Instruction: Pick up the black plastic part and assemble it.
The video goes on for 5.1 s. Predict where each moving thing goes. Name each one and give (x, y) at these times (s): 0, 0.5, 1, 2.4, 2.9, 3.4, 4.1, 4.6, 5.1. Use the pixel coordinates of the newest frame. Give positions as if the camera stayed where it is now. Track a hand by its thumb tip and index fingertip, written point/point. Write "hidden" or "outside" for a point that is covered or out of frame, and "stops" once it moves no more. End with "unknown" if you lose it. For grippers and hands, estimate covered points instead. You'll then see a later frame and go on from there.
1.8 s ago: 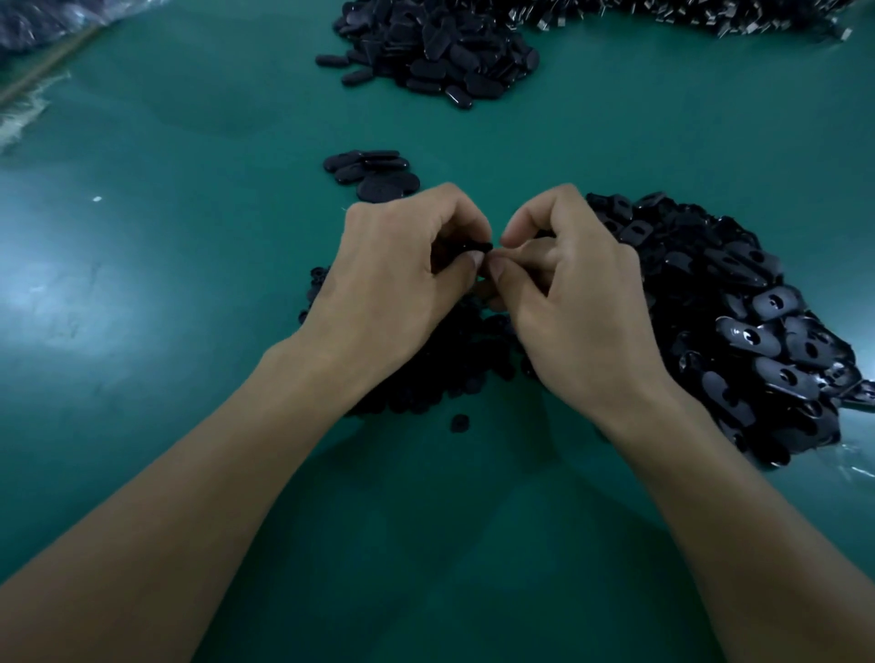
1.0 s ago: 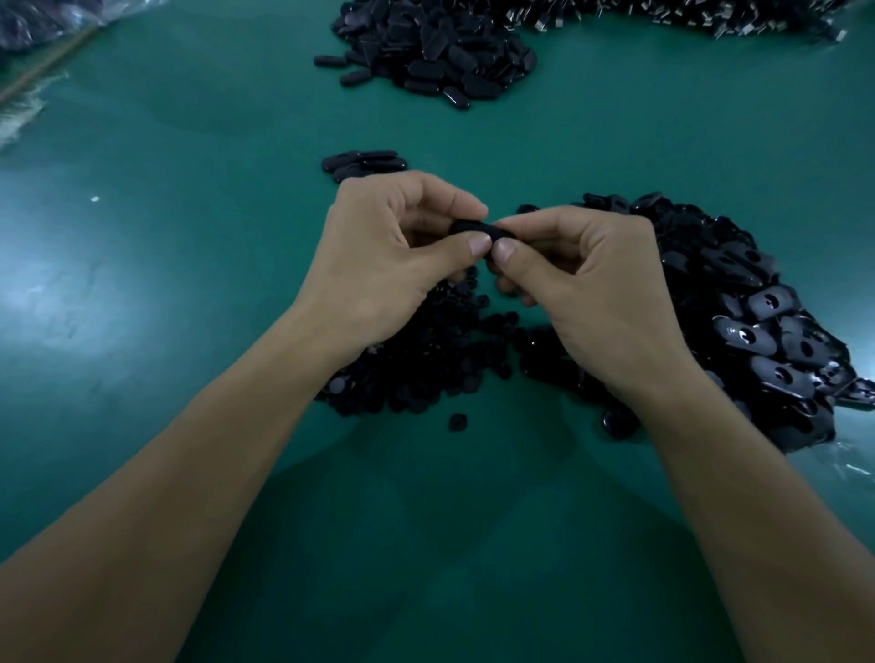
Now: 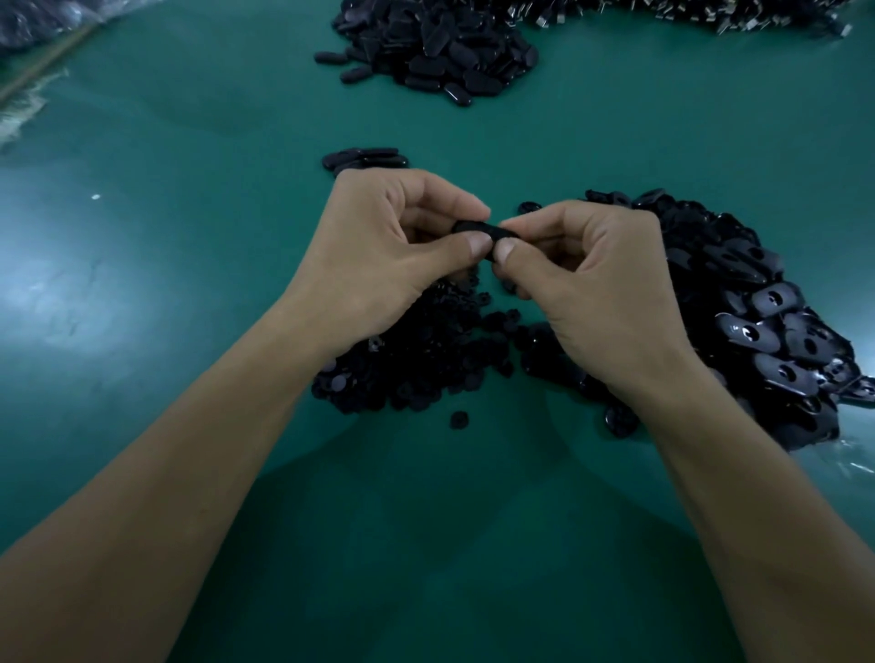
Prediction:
black oval plastic shell: (483, 234) (402, 150) (389, 165) stops
black oval plastic shell: hidden hidden hidden (515, 244) (499, 223) (510, 223) (452, 203) (457, 196) (463, 209)
left hand: (482, 246)/(483, 223) (395, 153)/(390, 126) (384, 156)/(381, 144) (493, 197)/(494, 237) (478, 229)/(483, 221) (516, 238)/(506, 226) (433, 179)/(437, 164) (438, 191)/(442, 175) (447, 205)/(455, 191)
right hand: (497, 238)/(493, 231) (552, 242)/(571, 211) (577, 259)/(589, 260) (530, 249)/(540, 252) (499, 232)/(504, 195) (526, 211)/(506, 182) (460, 300)/(469, 269) (469, 295)/(467, 297) (502, 251)/(490, 236)

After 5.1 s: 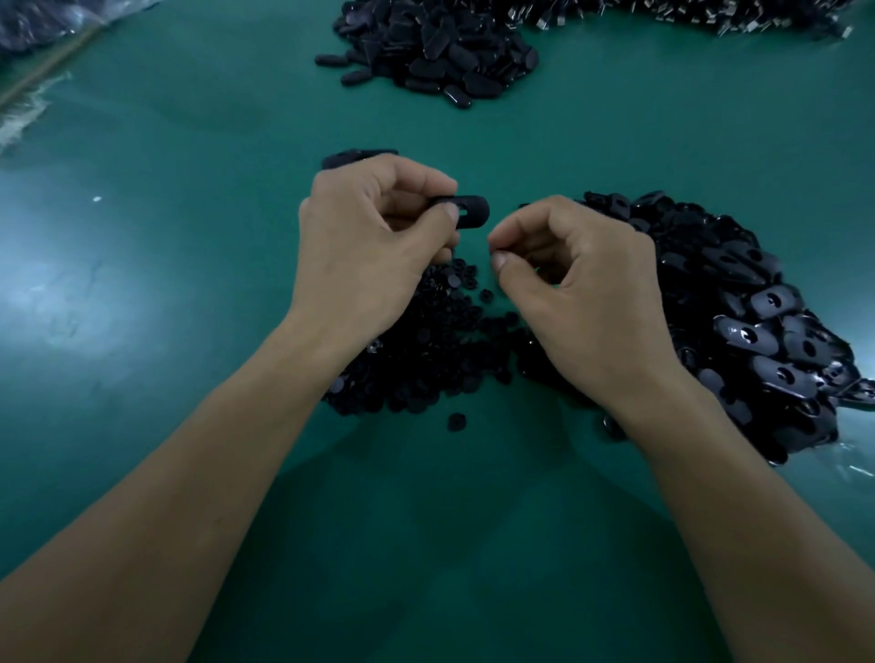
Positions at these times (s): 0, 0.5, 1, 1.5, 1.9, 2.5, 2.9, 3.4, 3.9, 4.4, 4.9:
black oval plastic shell: (461, 211) (463, 217) (482, 235) (485, 237) (483, 232) (484, 241) (480, 236) (487, 231) (486, 238) stops
left hand: (444, 207)/(452, 193) (451, 213)/(459, 197) (475, 231)/(485, 211) (487, 245)/(501, 221) (485, 240)/(496, 214) (482, 251)/(502, 225) (482, 245)/(495, 217) (481, 235)/(496, 216) (483, 246)/(484, 220) (483, 249)/(487, 226) (494, 244)/(496, 225)
right hand: (499, 253)/(487, 238) (494, 246)/(489, 232) (500, 229)/(501, 221) (502, 239)/(500, 228) (501, 237)/(501, 227) (499, 243)/(495, 231) (505, 240)/(500, 214) (509, 230)/(500, 198) (498, 241)/(504, 231) (498, 242)/(504, 235) (507, 240)/(510, 237)

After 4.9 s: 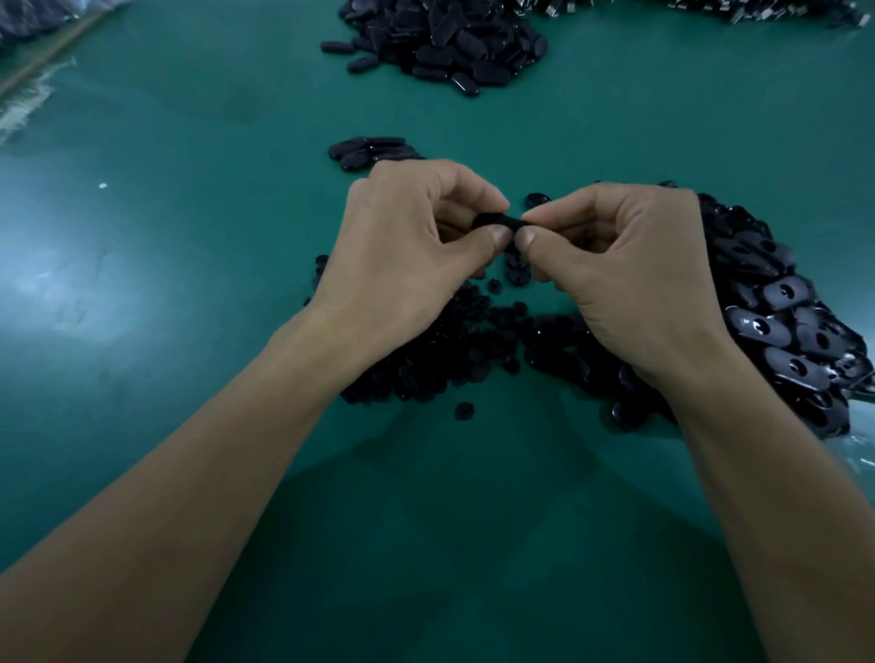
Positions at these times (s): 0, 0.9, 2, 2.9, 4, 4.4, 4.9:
black oval plastic shell: (502, 226) (396, 154) stops
black oval plastic shell: hidden hidden hidden (528, 194) (502, 189) (483, 176) (472, 176)
left hand: (504, 233)/(507, 213) (389, 153)/(383, 139) (498, 208)/(500, 212) (506, 183)/(495, 196) (497, 162)/(484, 186) (477, 170)/(458, 175) (454, 165)/(455, 162)
right hand: (518, 228)/(521, 225) (591, 256)/(593, 250) (565, 199)/(569, 207) (545, 189)/(533, 161) (502, 243)/(511, 194) (482, 287)/(481, 283) (482, 302)/(480, 283)

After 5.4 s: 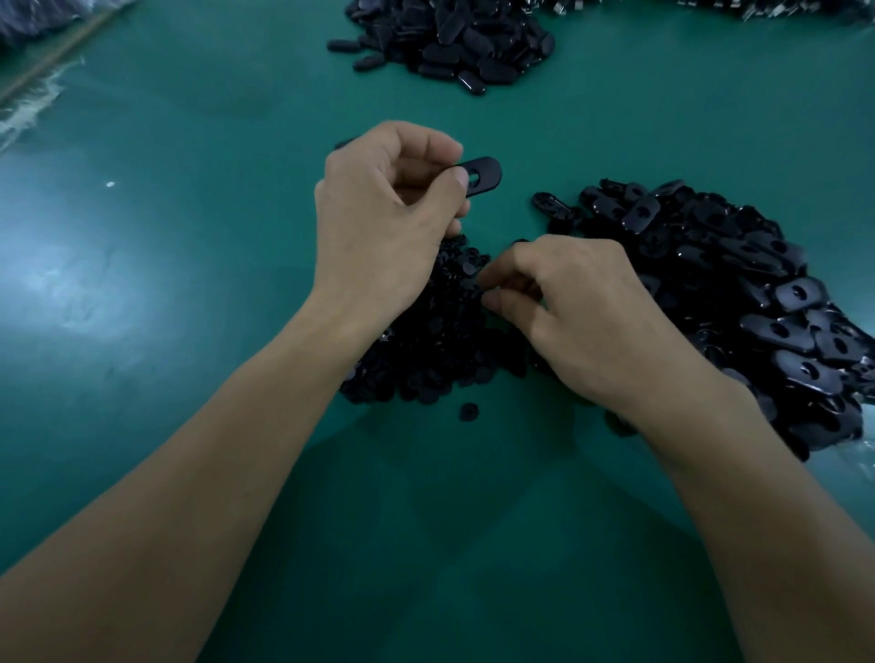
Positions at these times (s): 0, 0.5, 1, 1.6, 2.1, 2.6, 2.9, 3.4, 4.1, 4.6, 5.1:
black oval plastic shell: (473, 178) (474, 181) (475, 184) (478, 186) (481, 191) (511, 221) (522, 222) (514, 236) (513, 231) (490, 223) (510, 213)
left hand: (456, 172)/(458, 161) (459, 176)/(461, 163) (459, 179)/(464, 166) (462, 182)/(468, 166) (468, 187)/(475, 173) (498, 213)/(511, 199) (511, 223)/(521, 207) (499, 245)/(528, 220) (498, 232)/(531, 201) (485, 225)/(503, 207) (507, 222)/(519, 189)
right hand: (484, 289)/(475, 283) (494, 295)/(485, 291) (500, 289)/(475, 269) (500, 266)/(486, 265) (499, 258)/(487, 252) (529, 220)/(514, 189) (530, 221)/(564, 207) (530, 235)/(582, 237) (539, 231)/(582, 252) (524, 235)/(534, 244) (523, 225)/(510, 196)

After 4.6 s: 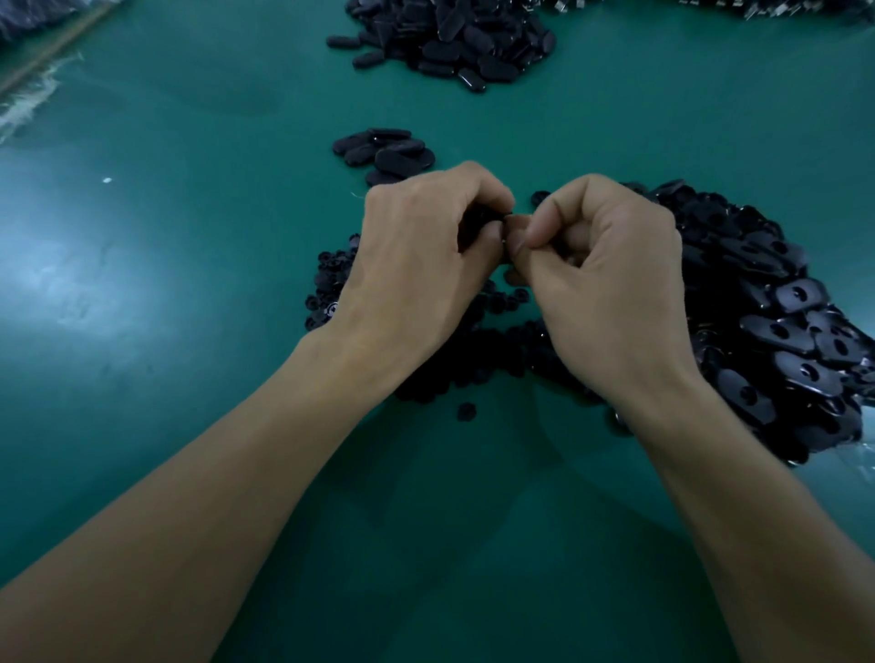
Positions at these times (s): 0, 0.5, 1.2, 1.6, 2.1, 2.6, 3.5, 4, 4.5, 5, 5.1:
black oval plastic shell: (488, 221) (509, 211) (506, 211) (508, 212) (507, 212) (411, 146) (427, 155) (405, 152) stops
left hand: (484, 224)/(502, 205) (506, 220)/(518, 187) (510, 223)/(516, 185) (514, 224)/(518, 187) (509, 218)/(518, 190) (402, 143)/(406, 119) (419, 140)/(424, 143) (481, 204)/(483, 210) (512, 220)/(509, 195) (531, 229)/(519, 222) (519, 216)/(514, 213)
right hand: (523, 234)/(533, 243) (522, 224)/(509, 195) (522, 215)/(526, 198) (523, 213)/(529, 207) (530, 212)/(525, 196) (580, 257)/(607, 231) (599, 263)/(606, 276) (602, 255)/(612, 279) (589, 206)/(589, 223) (537, 195)/(536, 173) (536, 197)/(532, 189)

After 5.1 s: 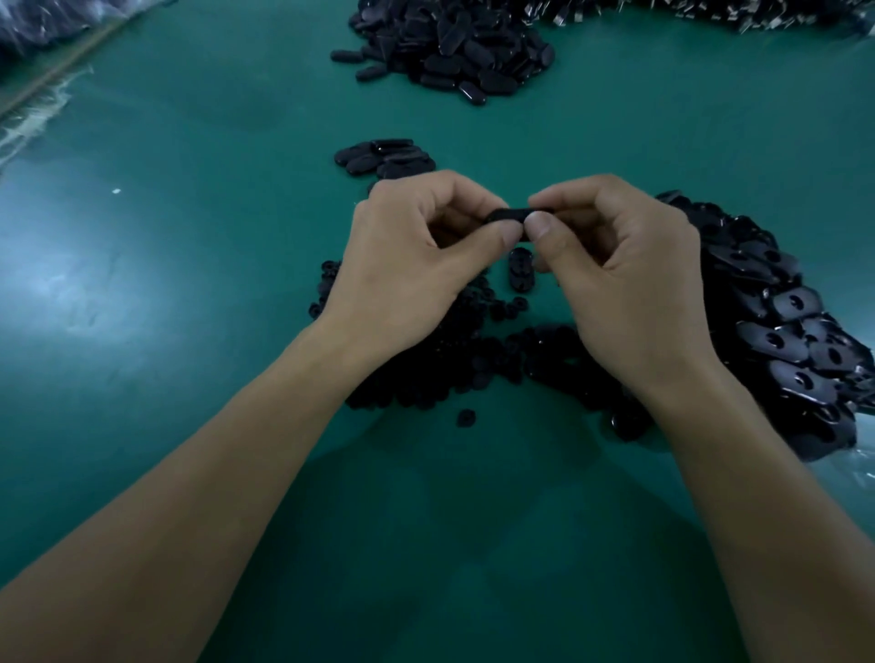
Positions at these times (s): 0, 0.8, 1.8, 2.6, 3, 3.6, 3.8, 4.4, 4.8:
black oval plastic shell: (513, 219) (510, 214) (472, 212) (478, 213) (483, 220) (503, 240) (503, 242) (497, 235) (504, 241)
small black round button: hidden hidden hidden (496, 245) (502, 226) hidden hidden hidden hidden
left hand: (517, 228)/(511, 225) (520, 211)/(525, 204) (467, 193)/(462, 183) (468, 202)/(467, 192) (474, 213)/(474, 202) (493, 237)/(495, 222) (497, 236)/(506, 222) (501, 241)/(513, 214) (502, 250)/(518, 224)
right hand: (533, 210)/(529, 202) (529, 217)/(557, 169) (476, 304)/(474, 300) (511, 240)/(495, 235) (521, 234)/(501, 211) (516, 243)/(513, 222) (522, 236)/(510, 227) (513, 250)/(510, 238) (511, 252)/(548, 241)

